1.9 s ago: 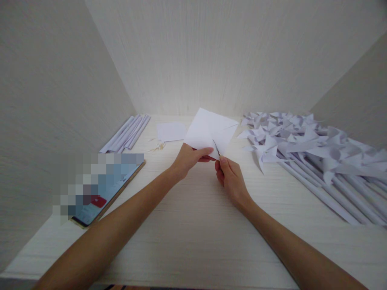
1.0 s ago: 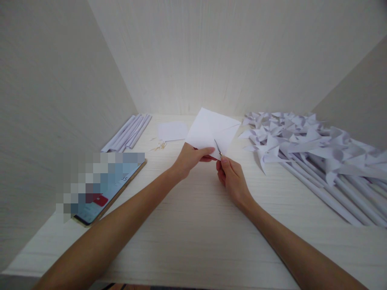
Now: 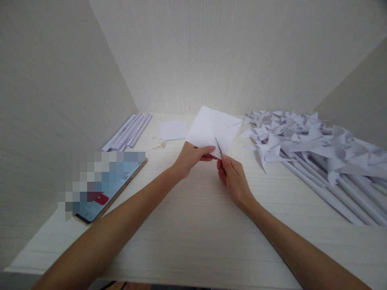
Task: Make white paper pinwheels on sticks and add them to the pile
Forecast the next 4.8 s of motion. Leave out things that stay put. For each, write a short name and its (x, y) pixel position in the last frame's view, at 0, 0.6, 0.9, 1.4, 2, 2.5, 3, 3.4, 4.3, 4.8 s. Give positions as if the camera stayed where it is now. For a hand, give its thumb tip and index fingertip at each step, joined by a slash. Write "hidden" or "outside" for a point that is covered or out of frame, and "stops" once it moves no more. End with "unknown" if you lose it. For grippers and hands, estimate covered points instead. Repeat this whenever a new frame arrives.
white paper square: (213, 130) (213, 129) (214, 130) (213, 131) (211, 130) (207, 138) (197, 118) (199, 115) (203, 118) (203, 119)
left hand: (217, 148)/(214, 146) (217, 149)/(215, 146) (217, 149)/(214, 146) (216, 149)/(215, 145) (209, 135)/(204, 134) (205, 148)/(199, 148) (206, 136)/(204, 137) (210, 135)/(208, 135) (211, 137)/(209, 136) (211, 137)/(209, 138)

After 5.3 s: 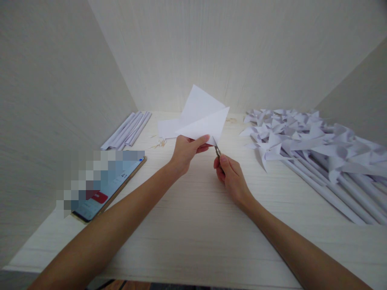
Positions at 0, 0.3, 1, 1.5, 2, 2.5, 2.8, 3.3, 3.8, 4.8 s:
white paper square: (203, 118) (204, 117) (203, 118) (203, 119) (207, 124) (207, 124) (210, 126) (211, 128) stops
left hand: (212, 136)/(209, 137) (212, 136)/(209, 136) (212, 137)/(209, 138) (212, 138)/(209, 138) (215, 142)/(212, 143) (216, 143)/(213, 143) (219, 145)/(216, 143) (220, 147)/(217, 145) (222, 148)/(218, 147) (211, 136)/(205, 136)

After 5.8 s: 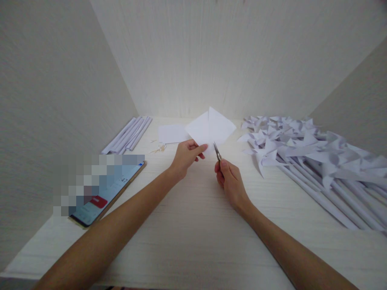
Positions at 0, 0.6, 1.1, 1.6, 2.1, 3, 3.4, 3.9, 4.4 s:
white paper square: (210, 129) (199, 124) (200, 124) (203, 125) stops
left hand: (208, 146)/(204, 149) (211, 143)/(211, 145) (211, 145)/(213, 146) stops

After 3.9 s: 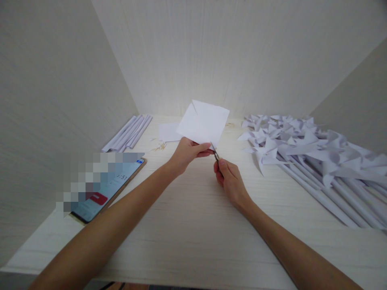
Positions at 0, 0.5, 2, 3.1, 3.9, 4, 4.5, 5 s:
white paper square: (203, 122) (204, 123) (207, 127) (206, 131) (209, 132) (209, 132) (212, 134) (213, 135)
left hand: (213, 145)/(213, 145) (213, 145)/(213, 145) (218, 150)/(215, 150) (210, 143)/(208, 134) (211, 146)/(209, 137) (211, 146)/(210, 138) (213, 148)/(212, 141) (214, 150)/(213, 142)

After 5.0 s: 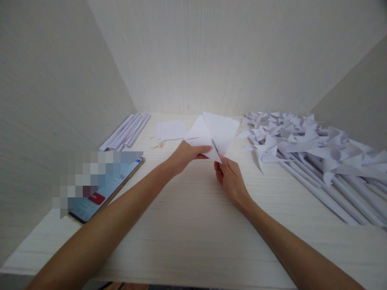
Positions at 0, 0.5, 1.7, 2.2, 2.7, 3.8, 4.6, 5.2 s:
white paper square: (212, 133) (207, 130) (201, 139) (197, 141) (194, 140) (198, 141) stops
small metal thread snips: (219, 155) (217, 154) (225, 152) (224, 153) (224, 153) (225, 153) stops
left hand: (213, 148)/(212, 140) (210, 144)/(208, 139) (210, 152)/(208, 143) (210, 152)/(205, 148) (208, 150)/(203, 145) (212, 151)/(206, 147) (212, 152)/(207, 152) (211, 151)/(206, 152)
right hand: (219, 155)/(216, 171) (219, 155)/(216, 171) (213, 156)/(220, 166) (212, 157)/(212, 165) (209, 161)/(210, 163) (210, 158)/(215, 165) (210, 158)/(216, 164) (216, 155)/(216, 163)

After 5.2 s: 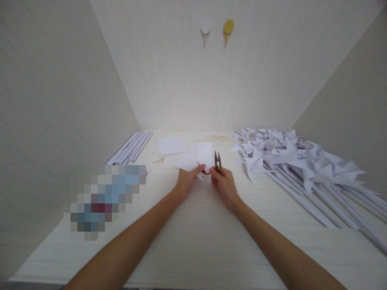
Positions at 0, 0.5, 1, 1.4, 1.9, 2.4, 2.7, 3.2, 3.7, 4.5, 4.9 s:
white paper square: (195, 156) (178, 153) (179, 152) (180, 152) (180, 152) (180, 152) (180, 152) (181, 152) (191, 153) (201, 152) (201, 155)
small metal thread snips: (218, 164) (205, 167) (201, 170) (201, 170) (201, 170) (201, 170) (202, 170) (206, 166) (201, 168) (225, 157) (231, 157)
left hand: (205, 164)/(201, 165) (191, 155)/(191, 158) (192, 156)/(191, 157) (192, 156)/(191, 158) (193, 156)/(191, 158) (193, 156)/(191, 158) (193, 156)/(191, 158) (193, 156)/(191, 157) (203, 162)/(200, 161) (200, 160)/(199, 160) (207, 164)/(203, 157)
right hand: (209, 167)/(209, 175) (205, 169)/(202, 181) (202, 172)/(203, 185) (203, 171)/(204, 186) (203, 171)/(205, 186) (203, 172)/(205, 186) (203, 171)/(205, 186) (207, 169)/(201, 180) (204, 172)/(196, 182) (224, 159)/(216, 167) (228, 158)/(220, 163)

